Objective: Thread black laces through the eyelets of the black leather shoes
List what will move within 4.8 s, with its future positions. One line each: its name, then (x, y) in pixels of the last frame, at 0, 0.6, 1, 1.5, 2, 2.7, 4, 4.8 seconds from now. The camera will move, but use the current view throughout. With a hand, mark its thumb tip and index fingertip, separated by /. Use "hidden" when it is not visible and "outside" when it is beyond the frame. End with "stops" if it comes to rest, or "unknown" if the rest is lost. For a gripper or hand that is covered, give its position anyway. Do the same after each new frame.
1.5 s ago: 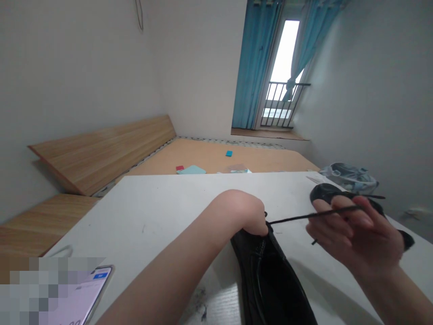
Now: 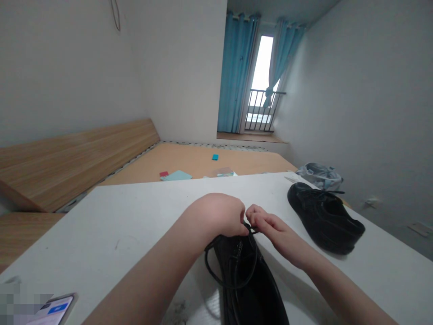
black leather shoe: (249, 282) (245, 272) (247, 272) (247, 268) (247, 268) (247, 268) (232, 290) (223, 284)
black shoelace: (251, 231) (264, 197) (247, 224) (253, 196) (240, 203) (248, 185) (262, 240) (262, 240)
left hand: (248, 233)/(238, 229) (231, 216)/(230, 221) (264, 209)/(252, 216) (236, 212)/(255, 194) (214, 198)/(208, 205) (245, 157)/(246, 174) (247, 230)/(253, 230) (247, 227)/(242, 224)
right hand: (252, 215)/(253, 234) (295, 189)/(291, 199) (255, 209)/(254, 230) (267, 196)/(271, 214) (262, 215)/(272, 227) (281, 196)/(269, 193) (257, 306)/outside unknown

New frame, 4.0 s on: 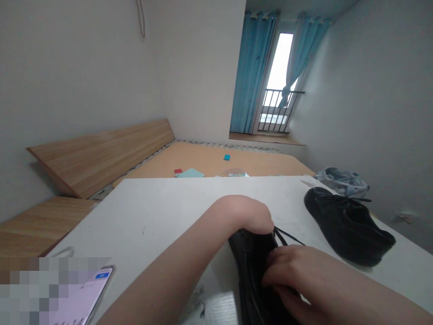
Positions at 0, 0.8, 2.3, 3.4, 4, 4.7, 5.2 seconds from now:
black leather shoe: (258, 275) (245, 272) (252, 272) stops
black shoelace: (283, 235) (283, 235) (283, 235) (283, 235) (288, 230) (305, 209) (283, 202)
black insole: hidden hidden (295, 259) (289, 250) (299, 263) (299, 263) (298, 267)
left hand: (269, 226)/(273, 228) (269, 223)/(261, 221) (255, 207)/(250, 218) (240, 221)/(242, 219) (260, 229)/(258, 228) (249, 235)/(258, 232) (247, 231)/(254, 228)

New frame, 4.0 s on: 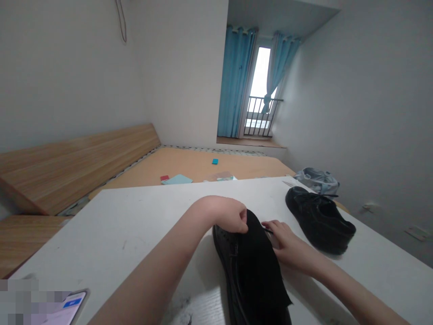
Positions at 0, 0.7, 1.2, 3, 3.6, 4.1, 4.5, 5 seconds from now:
black leather shoe: (233, 273) (233, 273) (233, 273) (192, 215) (129, 197) stops
black leather shoe: (320, 221) (320, 221) (320, 221) (320, 221) (320, 221) (320, 221) (320, 221) (262, 269)
black shoelace: (268, 230) (280, 209) (257, 205) hidden hidden hidden hidden hidden
black insole: (260, 259) (257, 257) (259, 261) (191, 194) (127, 177) stops
left hand: (240, 232)/(239, 231) (230, 239)/(239, 235) (228, 234)/(235, 231) (238, 216)/(244, 211) (248, 217)/(264, 210) (233, 206)/(243, 197) (227, 218)/(239, 211) (230, 222)/(234, 215)
right hand: (262, 241)/(260, 226) (281, 206)/(277, 220) (243, 213)/(247, 227) unknown

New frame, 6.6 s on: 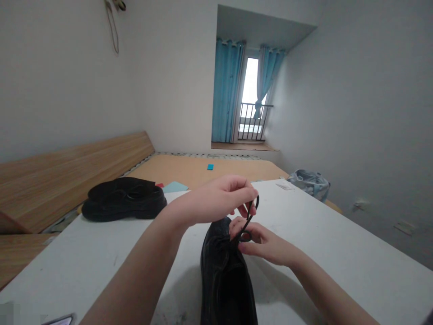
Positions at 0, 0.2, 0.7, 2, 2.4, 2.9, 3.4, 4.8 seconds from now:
black leather shoe: (227, 275) (227, 279) (225, 284) (231, 285) (234, 287) (239, 280) (240, 277) (238, 284)
black shoelace: (248, 217) (241, 235) (242, 217) (239, 232) (237, 238) (243, 223) (234, 233) (270, 235)
left hand: (258, 192)/(253, 208) (231, 216)/(226, 228) (229, 260)/(225, 250) (227, 248)/(228, 253) (227, 256)/(226, 253) (231, 236)/(217, 232) (227, 209)/(212, 205) (237, 244)/(242, 226)
right hand: (238, 249)/(231, 243) (238, 228)/(238, 241) (250, 210)/(242, 222) (237, 243)/(231, 241) (240, 251)/(231, 242) (257, 220)/(255, 221) (239, 223)/(238, 231) (316, 204)/(286, 231)

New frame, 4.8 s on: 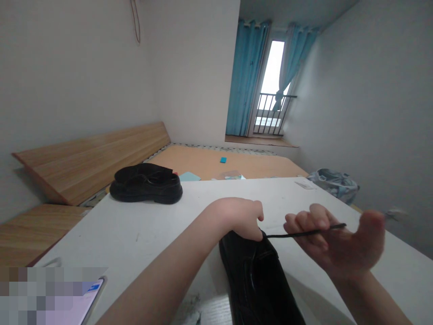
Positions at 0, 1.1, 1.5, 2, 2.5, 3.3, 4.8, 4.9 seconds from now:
black shoelace: (294, 235) (262, 220) (262, 235) (268, 224) (260, 213) (254, 228) (251, 220) (257, 222)
left hand: (258, 239)/(263, 221) (278, 200)/(285, 192) (273, 202)/(288, 197) (236, 232)/(223, 232) (234, 207)/(227, 211) (249, 218)/(243, 222) (252, 231)/(243, 224) (247, 230)/(243, 227)
right hand: (372, 207)/(325, 234) (262, 228)/(258, 234) (258, 226)/(254, 234) (272, 205)/(275, 221) (269, 211)/(271, 218) (279, 242)/(287, 266) (259, 226)/(259, 235) (267, 219)/(259, 226)

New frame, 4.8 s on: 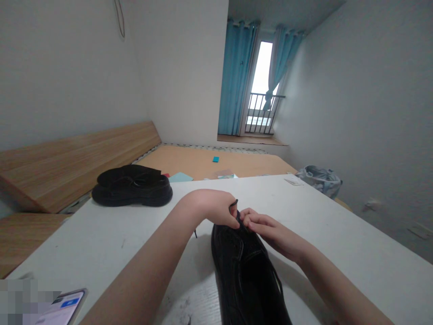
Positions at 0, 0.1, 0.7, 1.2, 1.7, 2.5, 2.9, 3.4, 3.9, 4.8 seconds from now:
black leather shoe: (247, 274) (247, 274) (246, 273) (247, 272) (247, 272) (247, 272) (247, 272) (247, 272) (251, 284) (233, 277)
black shoelace: (239, 218) (245, 220) (257, 200) (250, 209) (251, 127) (246, 207) (236, 205) (275, 220) (272, 237) (275, 232)
left hand: (240, 230)/(232, 223) (235, 230)/(232, 226) (237, 230)/(227, 228) (254, 201)/(241, 206) (226, 118)/(254, 107) (218, 231)/(222, 233) (226, 199)/(231, 197) (277, 211)/(283, 217) (252, 254)/(250, 234) (245, 251)/(243, 238)
right hand: (247, 224)/(247, 234) (254, 217)/(247, 224) (276, 192)/(273, 194) (256, 211)/(261, 229) (266, 198)/(269, 218) (255, 208)/(268, 219) (255, 205)/(254, 213) (264, 203)/(259, 212) (275, 230)/(267, 220) unknown

